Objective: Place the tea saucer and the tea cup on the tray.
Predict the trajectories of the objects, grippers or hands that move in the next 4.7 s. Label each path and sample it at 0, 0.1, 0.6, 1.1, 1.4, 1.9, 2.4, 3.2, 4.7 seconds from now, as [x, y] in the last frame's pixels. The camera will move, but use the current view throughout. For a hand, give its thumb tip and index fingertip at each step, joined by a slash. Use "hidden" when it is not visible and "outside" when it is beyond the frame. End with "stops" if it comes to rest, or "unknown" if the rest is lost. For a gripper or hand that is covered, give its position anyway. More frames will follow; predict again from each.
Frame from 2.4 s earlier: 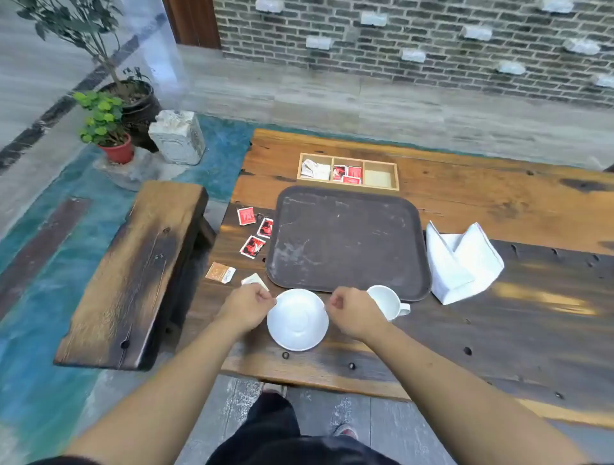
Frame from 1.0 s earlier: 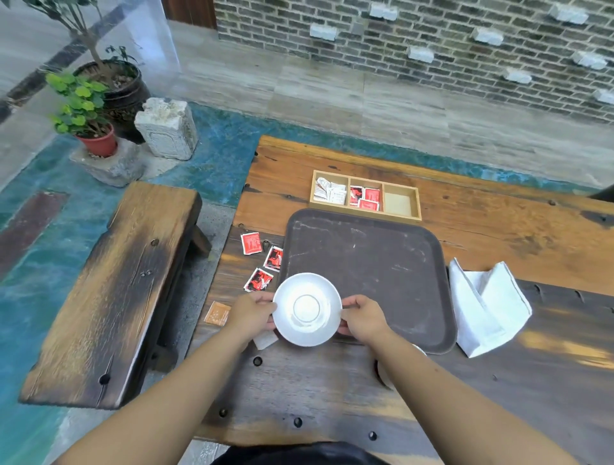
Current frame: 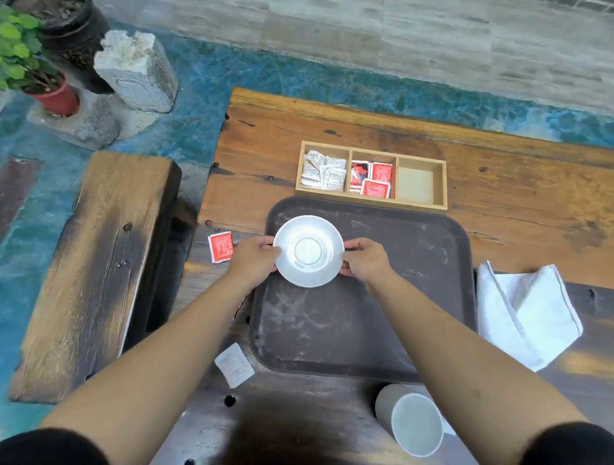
white tea cup: [411, 419] [411, 419] [411, 419] [411, 419] [411, 419] [411, 419] [409, 427] [351, 331] [311, 241]
left hand: [276, 251]/[282, 243] [277, 249]/[282, 241] [277, 245]/[277, 239] [294, 257]/[292, 253] [330, 319]/[330, 313] [345, 418]/[356, 364] [336, 421]/[355, 366] [304, 361]/[297, 302] [297, 302]/[291, 281]
right hand: [342, 258]/[342, 249] [341, 257]/[341, 248] [342, 255]/[342, 248] [359, 262]/[356, 261] [394, 310]/[395, 314] [450, 421]/[444, 431] [438, 450]/outside [380, 344]/[378, 356] [334, 251]/[333, 261]

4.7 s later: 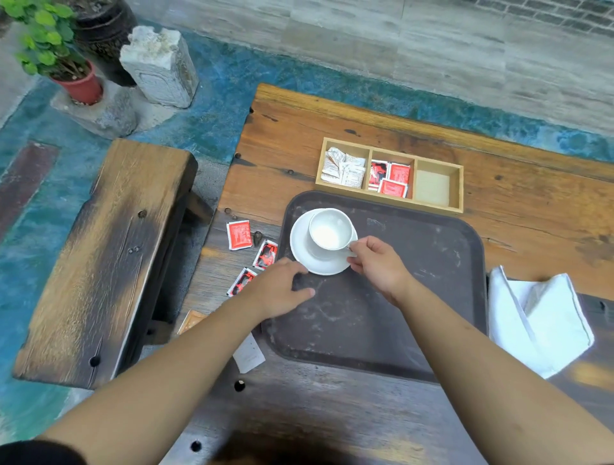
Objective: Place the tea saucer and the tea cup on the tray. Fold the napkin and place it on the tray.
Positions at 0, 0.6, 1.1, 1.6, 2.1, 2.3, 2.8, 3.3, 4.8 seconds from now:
white tea cup: [329, 233] [330, 232] [330, 233] [331, 233] [340, 244] stops
white cloth napkin: [537, 320] [537, 320] [537, 320] [537, 320] [537, 320] [537, 320] [537, 320] [530, 329] [452, 352]
left hand: [312, 291]/[307, 272] [321, 260]/[321, 207] [336, 256]/[324, 213] [339, 257]/[319, 214] [331, 293]/[326, 273] [324, 310]/[318, 306] [453, 392]/[444, 378] [519, 396]/[510, 376] [426, 341]/[434, 349]
right hand: [352, 243]/[349, 254] [334, 255]/[353, 227] [332, 255]/[345, 222] [330, 256]/[342, 218] [384, 305]/[397, 266] [384, 322]/[386, 311] [508, 387]/[505, 382] [545, 378]/[538, 365] [488, 360]/[479, 346]

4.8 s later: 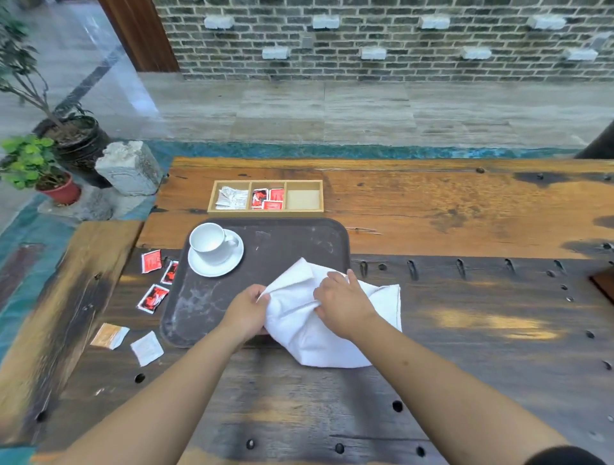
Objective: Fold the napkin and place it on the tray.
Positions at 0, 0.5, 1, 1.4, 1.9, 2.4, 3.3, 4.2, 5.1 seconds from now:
white cloth napkin: [321, 316] [308, 295] [298, 329] [295, 342] [282, 355] [263, 368] [262, 361] [281, 337] [279, 335]
left hand: [265, 295]/[273, 301] [245, 270]/[239, 274] [215, 365]/[227, 371] [215, 394]/[223, 395] [182, 411]/[196, 403] [162, 444]/[166, 434] [164, 335]/[165, 348] [220, 287]/[213, 300] [322, 375]/[317, 365]
right hand: [321, 304]/[321, 298] [267, 331]/[274, 328] [240, 368]/[250, 359] [312, 432]/[322, 411] outside/[314, 437] outside [333, 374]/[338, 392] [346, 307]/[346, 309] [342, 309]/[353, 316]

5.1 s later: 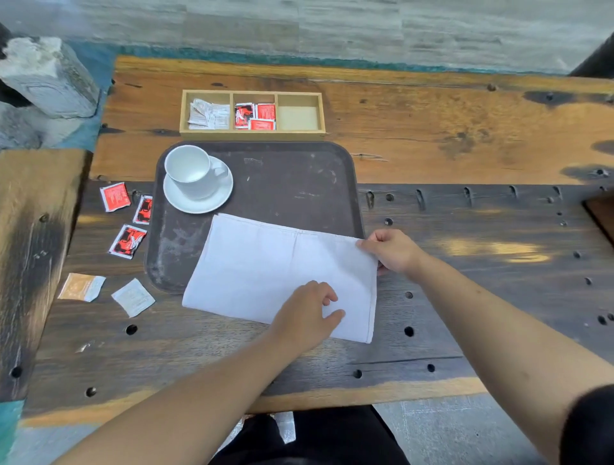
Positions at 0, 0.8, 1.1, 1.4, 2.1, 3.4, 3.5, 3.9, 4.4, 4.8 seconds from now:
white cloth napkin: [284, 273] [238, 271] [234, 269] [234, 267] [231, 266] [243, 280] [244, 277] [249, 266] [250, 257] [249, 257]
left hand: [342, 311]/[334, 301] [247, 297]/[234, 312] [200, 288]/[187, 303] [188, 289]/[183, 306] [190, 286]/[174, 282] [201, 301]/[203, 304] [201, 288]/[203, 293] [208, 253]/[203, 266] [210, 243]/[203, 259] [219, 246]/[202, 249]
right hand: [358, 243]/[372, 249] [272, 208]/[272, 213] [238, 205]/[242, 209] [225, 207]/[227, 212] [232, 248]/[236, 252] [284, 300]/[290, 305] [285, 286]/[291, 291] [283, 249]/[291, 256] [283, 235]/[292, 243] [284, 236]/[294, 237]

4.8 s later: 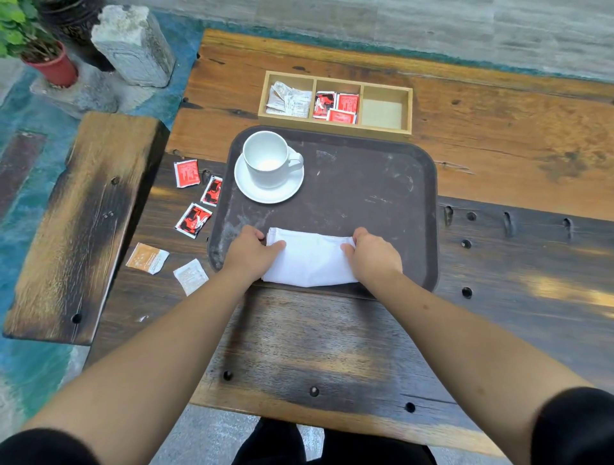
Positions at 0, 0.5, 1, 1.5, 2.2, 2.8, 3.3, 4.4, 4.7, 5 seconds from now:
white cloth napkin: [310, 258] [308, 255] [320, 266] [342, 292] [351, 271] [348, 268] [349, 262] [379, 190] stops
left hand: [282, 241]/[264, 242] [291, 240]/[288, 243] [281, 261]/[291, 280] [310, 314]/[336, 281] [328, 271]/[319, 286] [329, 265]/[318, 261] [331, 258]/[319, 248] [361, 179]/[357, 182] [368, 198]/[372, 180] [365, 202]/[366, 179]
right hand: [350, 241]/[360, 244] [324, 266]/[335, 250] [333, 294]/[327, 285] [366, 311]/[355, 298] [371, 279]/[373, 305] [366, 268]/[379, 271] [366, 261]/[361, 262] [401, 187]/[400, 189] [392, 197]/[396, 171] [390, 199]/[396, 174]

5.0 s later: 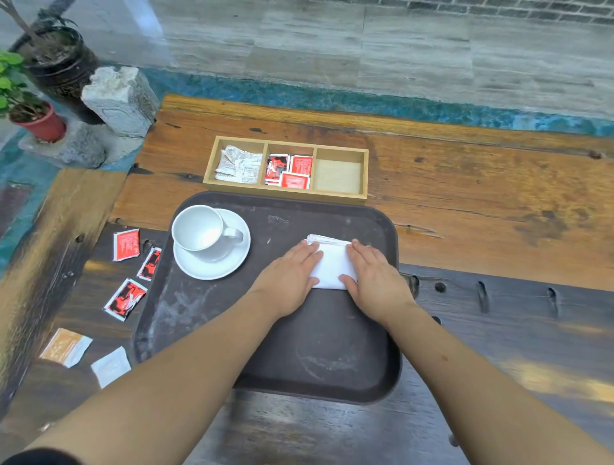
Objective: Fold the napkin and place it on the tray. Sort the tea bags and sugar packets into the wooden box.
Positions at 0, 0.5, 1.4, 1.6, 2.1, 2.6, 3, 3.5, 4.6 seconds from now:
orange and white sugar packet: [65, 347] [65, 347] [65, 347] [65, 347] [74, 339] [70, 334] [88, 349] [98, 352] [65, 323]
white sugar packet: [110, 366] [110, 366] [110, 366] [110, 366] [94, 360] [87, 353] [97, 369] [107, 369] [71, 340]
red and black tea bag: [126, 299] [126, 299] [126, 299] [126, 299] [126, 299] [119, 295] [123, 306] [120, 306] [129, 256]
red and black tea bag: [151, 264] [151, 264] [151, 264] [151, 264] [142, 269] [128, 286] [132, 293] [129, 295] [137, 249]
left hand: [315, 275]/[319, 247] [302, 288]/[306, 266] [106, 376]/[87, 348] [114, 379]/[76, 334] [90, 362]/[77, 338] [82, 353]/[78, 334] [79, 358]/[72, 332] [89, 361]/[83, 350] [55, 325]/[39, 331]
right hand: [342, 273]/[351, 242] [348, 285]/[351, 266] [136, 350]/[151, 341] [106, 338]/[127, 324] [101, 300]/[142, 250] [90, 309]/[126, 275] [111, 318]/[122, 275] [109, 324]/[118, 285] [124, 262]/[125, 224]

